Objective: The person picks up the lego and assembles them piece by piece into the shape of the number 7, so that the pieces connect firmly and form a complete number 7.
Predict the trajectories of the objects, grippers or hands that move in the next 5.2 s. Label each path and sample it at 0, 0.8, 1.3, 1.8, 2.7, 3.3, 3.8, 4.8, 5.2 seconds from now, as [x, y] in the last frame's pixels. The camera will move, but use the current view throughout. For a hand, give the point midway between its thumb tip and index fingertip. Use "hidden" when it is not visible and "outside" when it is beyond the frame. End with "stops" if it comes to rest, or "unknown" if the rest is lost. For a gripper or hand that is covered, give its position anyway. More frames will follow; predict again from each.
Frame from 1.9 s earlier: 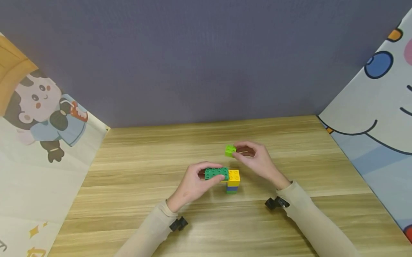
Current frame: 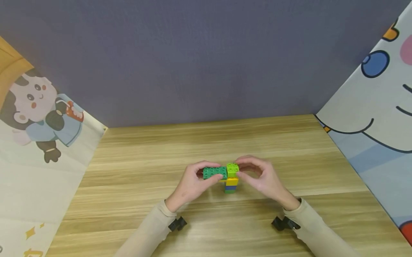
small lime green lego brick: [232, 170] [232, 171] [232, 171] [233, 171] [232, 172] [232, 171] [231, 171] [230, 160] [228, 157]
multicolored 7-shaped lego assembly: [228, 180] [228, 180] [229, 180] [228, 180] [228, 180] [227, 180] [227, 179] [228, 172] [228, 168]
left hand: [223, 173] [224, 174] [224, 173] [224, 175] [213, 177] [212, 176] [213, 176] [211, 163] [210, 160]
right hand: [239, 171] [238, 176] [238, 175] [238, 176] [243, 171] [237, 181] [237, 181] [237, 174] [235, 171]

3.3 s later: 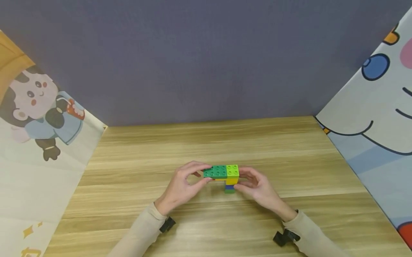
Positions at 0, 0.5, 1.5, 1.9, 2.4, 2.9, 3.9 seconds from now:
small lime green lego brick: [232, 171] [232, 171] [231, 160] [229, 157] [226, 151] stops
multicolored 7-shaped lego assembly: [228, 180] [228, 179] [229, 172] [229, 168] [226, 162] stops
left hand: [213, 176] [214, 175] [212, 163] [211, 160] [207, 154] stops
right hand: [237, 181] [238, 181] [237, 174] [236, 171] [232, 168] [229, 165] [228, 165]

